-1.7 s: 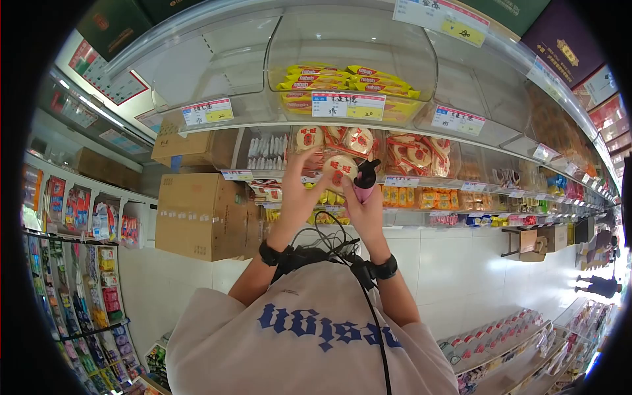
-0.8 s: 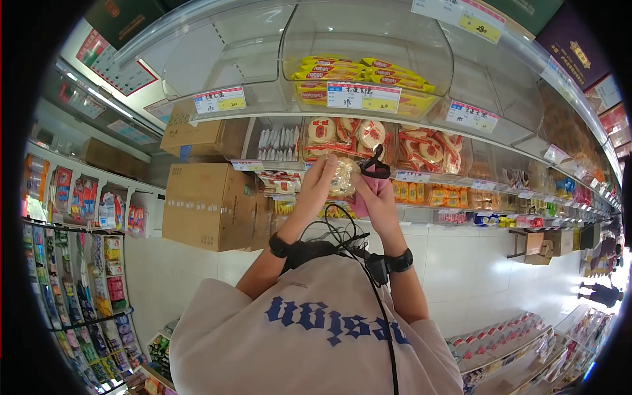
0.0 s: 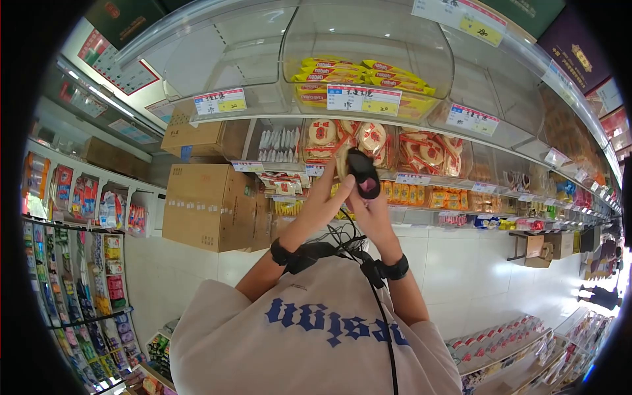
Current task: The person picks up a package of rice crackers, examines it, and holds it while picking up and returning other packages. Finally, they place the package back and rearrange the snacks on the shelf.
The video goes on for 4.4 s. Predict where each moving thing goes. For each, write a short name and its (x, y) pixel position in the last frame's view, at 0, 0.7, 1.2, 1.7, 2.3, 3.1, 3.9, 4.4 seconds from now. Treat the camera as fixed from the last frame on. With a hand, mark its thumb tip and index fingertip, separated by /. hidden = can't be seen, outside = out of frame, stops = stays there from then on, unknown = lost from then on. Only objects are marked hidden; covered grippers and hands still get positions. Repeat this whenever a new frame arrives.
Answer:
pink and black cloth: (363, 174) (381, 177) (385, 186) (388, 189) (384, 189) (349, 180) (346, 176) (373, 174)
round rice cracker packet: (343, 161) (361, 177) (314, 130) (322, 126) (322, 126) hidden hidden hidden
bunch of round rice cracker packets: hidden hidden hidden hidden hidden (317, 166) (329, 180) (347, 201)
left hand: (350, 176)/(345, 156) (358, 200)/(359, 171) (310, 140)/(298, 122) (297, 125)/(290, 117) (299, 138)/(296, 138) (298, 167)/(302, 160) (325, 166)/(338, 164) (347, 187)/(354, 184)
right hand: (350, 184)/(351, 186) (357, 181)/(364, 185) (378, 176)/(371, 181) (382, 177)/(375, 182) (376, 179)/(371, 184) (333, 175)/(334, 175) (335, 186)/(352, 159) (375, 165)/(372, 188)

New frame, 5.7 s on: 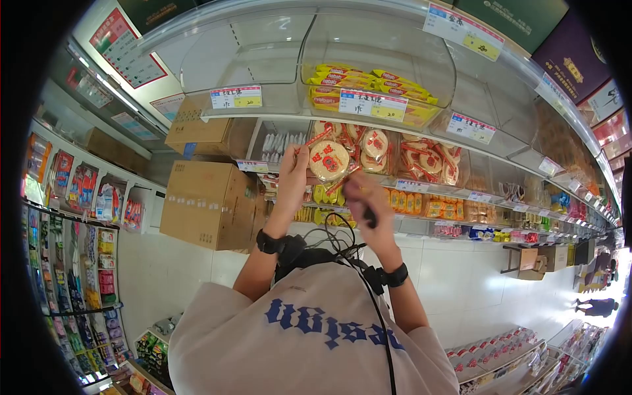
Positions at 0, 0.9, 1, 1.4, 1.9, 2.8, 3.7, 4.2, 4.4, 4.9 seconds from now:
pink and black cloth: (361, 199) (338, 191) (340, 189) (356, 179) (319, 208) (279, 224) (337, 202) (475, 198) (493, 181) (469, 175)
bunch of round rice cracker packets: (328, 160) (312, 167) (311, 168) (303, 171) (289, 166) (231, 187) (291, 184) (327, 182) (334, 182) (334, 185)
left hand: (304, 147)/(311, 152) (317, 161)/(338, 168) (314, 161)/(337, 166) (285, 153)/(300, 156) (282, 161)/(293, 156) (214, 181)/(228, 172) (288, 179)/(295, 175) (338, 185)/(329, 173) stops
right hand: (355, 206)/(353, 187) (322, 199)/(325, 167) (321, 194)/(325, 163) (342, 180)/(337, 177) (303, 208)/(288, 174) (241, 218)/(237, 207) (320, 196)/(327, 198) (487, 192)/(489, 189) (501, 173)/(505, 171) (453, 169)/(454, 165)

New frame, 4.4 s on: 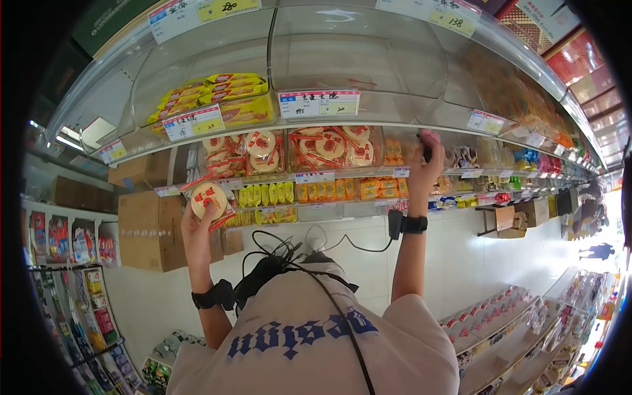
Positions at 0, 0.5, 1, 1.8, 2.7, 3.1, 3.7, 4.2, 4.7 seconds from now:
pink and black cloth: (426, 150) (398, 147) stops
bunch of round rice cracker packets: (208, 200) (204, 205) (178, 206) (154, 205) stops
left hand: (211, 205)/(205, 193) (207, 206)/(203, 191) (163, 205)/(180, 193) (149, 204)/(155, 190) (147, 202)/(153, 186) (144, 206)/(147, 186) (148, 211)/(154, 188) (145, 205)/(159, 190) (143, 203)/(153, 191)
right hand: (419, 142)/(426, 138) (335, 154)/(337, 148) (256, 158)/(258, 127) (187, 178)/(192, 154) (159, 214)/(150, 202) (156, 215)/(148, 196) (145, 219)/(137, 184) (146, 226)/(139, 189) (188, 168)/(189, 143)

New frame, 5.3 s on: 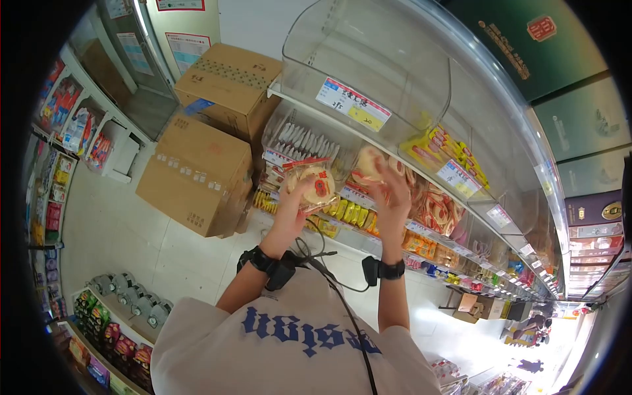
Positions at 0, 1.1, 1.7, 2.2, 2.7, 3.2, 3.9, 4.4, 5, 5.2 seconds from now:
bunch of round rice cracker packets: (312, 186) (316, 179) (314, 180) (324, 183) (367, 198) (390, 209) (315, 200) (255, 179) (262, 162) (270, 153)
left hand: (309, 178)/(313, 169) (320, 187)/(309, 168) (316, 184)/(311, 169) (333, 185)/(328, 171) (358, 200)/(355, 184) (379, 206)/(367, 188) (325, 207)/(313, 177) (257, 181)/(264, 165) (264, 157)/(268, 146) (262, 153)/(269, 146)
right hand: (368, 186)/(380, 167) (327, 197)/(341, 171) (399, 175)/(407, 164) (361, 206)/(361, 193) (379, 215)/(395, 196) (402, 223)/(401, 202) (339, 222)/(353, 177) (275, 163)/(270, 150) (263, 176)/(275, 153) (271, 161)/(283, 145)

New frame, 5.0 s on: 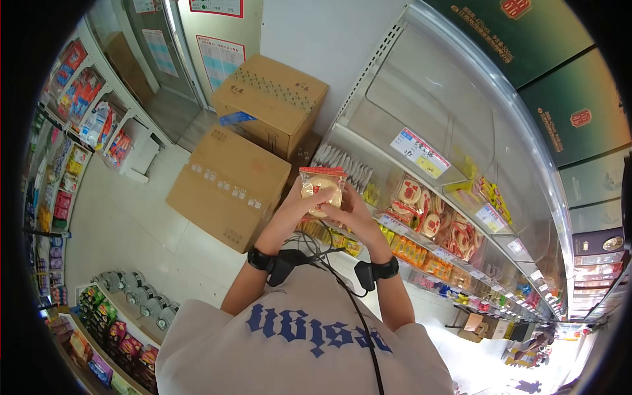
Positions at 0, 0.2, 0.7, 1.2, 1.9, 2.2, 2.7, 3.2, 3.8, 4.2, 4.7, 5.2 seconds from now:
bunch of round rice cracker packets: (322, 193) (328, 183) (353, 144) (347, 133) stops
left hand: (328, 189)/(328, 177) (325, 184)/(325, 176) (301, 191)/(306, 182) (281, 188)/(289, 181) (286, 184)/(295, 182) (280, 187)/(291, 184) (279, 190)/(289, 188) (278, 196)/(290, 193) (277, 197)/(289, 195) (279, 198)/(290, 197) (275, 201)/(288, 199) (269, 200)/(282, 198)
right hand: (325, 207)/(330, 182) (332, 193)/(338, 175) (350, 140)/(360, 131) (340, 125)/(346, 126) (343, 124)/(342, 132) (352, 125)/(351, 130) (348, 127)/(354, 124) (355, 125)/(356, 126) (353, 124)/(359, 119) (351, 130)/(351, 131) (346, 128)/(353, 125) (348, 125)/(356, 119)

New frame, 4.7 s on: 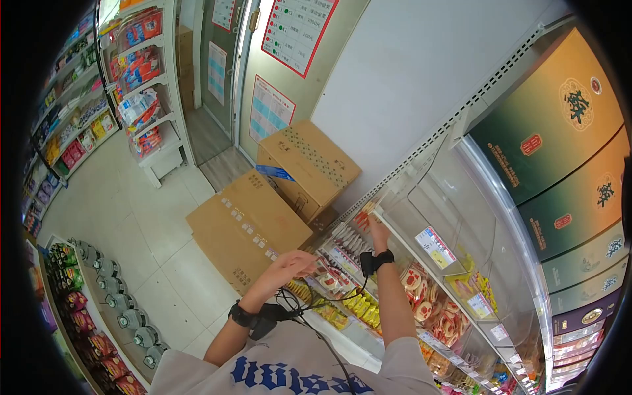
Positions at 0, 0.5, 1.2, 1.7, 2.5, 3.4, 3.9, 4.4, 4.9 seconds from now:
bunch of round rice cracker packets: hidden hidden hidden (430, 308) (407, 312) (384, 292) (385, 292) (381, 285) (391, 286)
left hand: (306, 260)/(315, 261) (301, 257)/(310, 258) (302, 263)/(311, 266) (349, 281)/(354, 285) (402, 297)/(406, 304) (390, 277)/(394, 280) (389, 295)/(390, 282) (387, 289)/(386, 275) (385, 281)/(390, 277)
right hand: (370, 212)/(375, 211) (371, 210)/(378, 207) (376, 223)/(381, 218) (433, 307)/(438, 303) (400, 327)/(425, 300) (414, 302)/(422, 293) (423, 300)/(437, 291) (423, 304)/(430, 295) (388, 311)/(398, 298)

